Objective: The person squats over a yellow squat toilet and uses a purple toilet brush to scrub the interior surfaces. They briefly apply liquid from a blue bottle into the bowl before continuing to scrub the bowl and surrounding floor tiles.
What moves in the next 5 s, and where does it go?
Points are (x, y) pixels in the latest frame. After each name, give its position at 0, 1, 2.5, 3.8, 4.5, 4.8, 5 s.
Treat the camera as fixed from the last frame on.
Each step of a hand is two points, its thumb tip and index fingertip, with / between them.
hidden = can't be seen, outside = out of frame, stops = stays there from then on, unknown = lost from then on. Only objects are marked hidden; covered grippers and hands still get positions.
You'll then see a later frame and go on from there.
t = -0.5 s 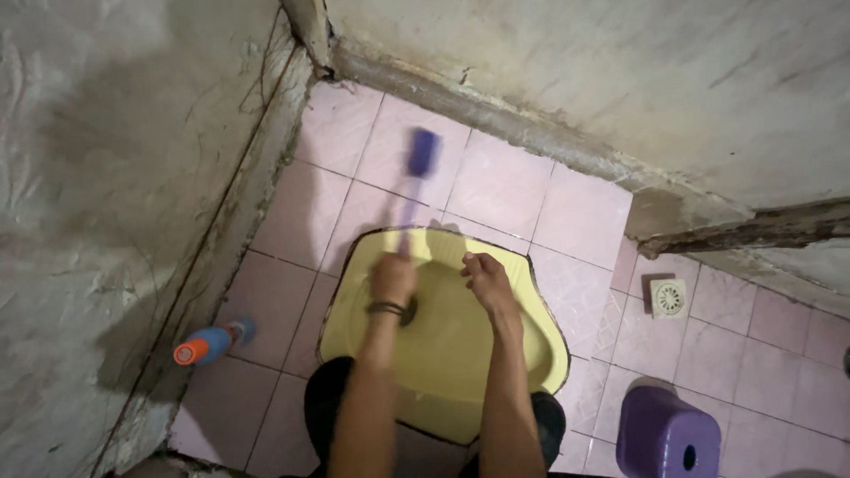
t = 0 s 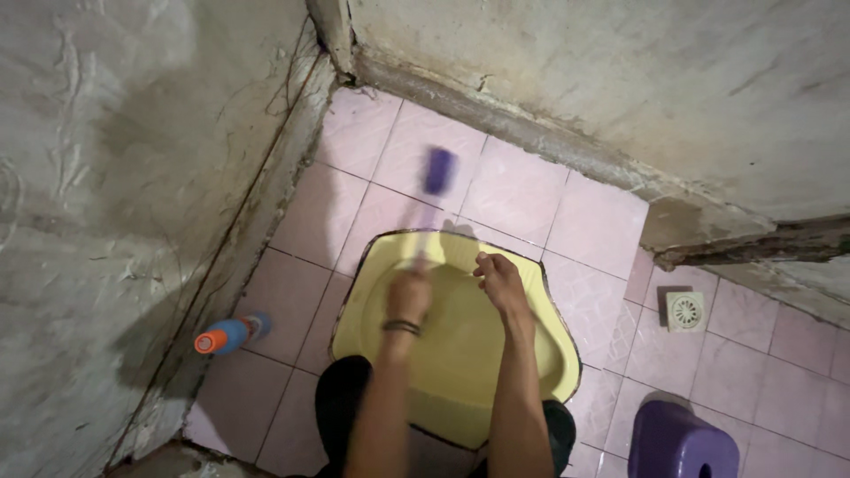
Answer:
purple toilet brush: (430, 208) (431, 218) (394, 199) (427, 199) (402, 183) (398, 168) (417, 178)
left hand: (421, 256)/(417, 272) (415, 269)/(413, 294) (393, 258)/(391, 284) (405, 244)/(397, 253) (401, 225)/(396, 257) (398, 209)/(393, 245) (409, 218)/(403, 255)

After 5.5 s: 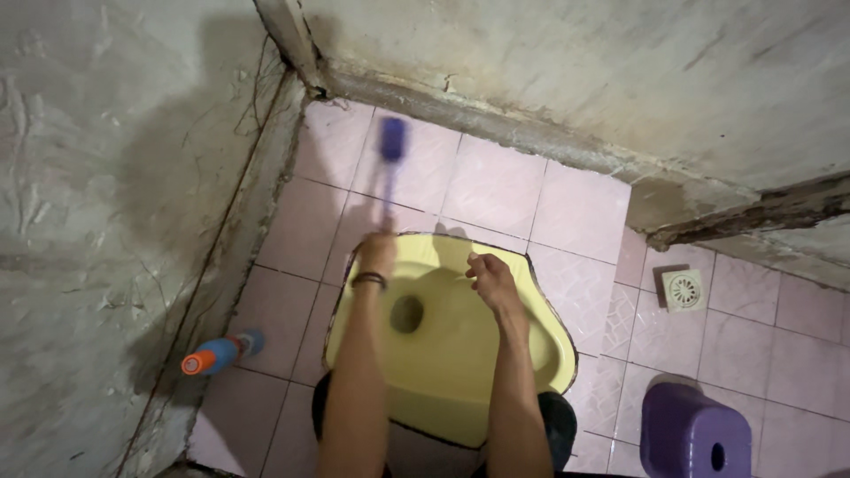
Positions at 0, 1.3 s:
purple toilet brush: (389, 175) (365, 165)
left hand: (391, 216)/(392, 248) (374, 207)/(377, 244)

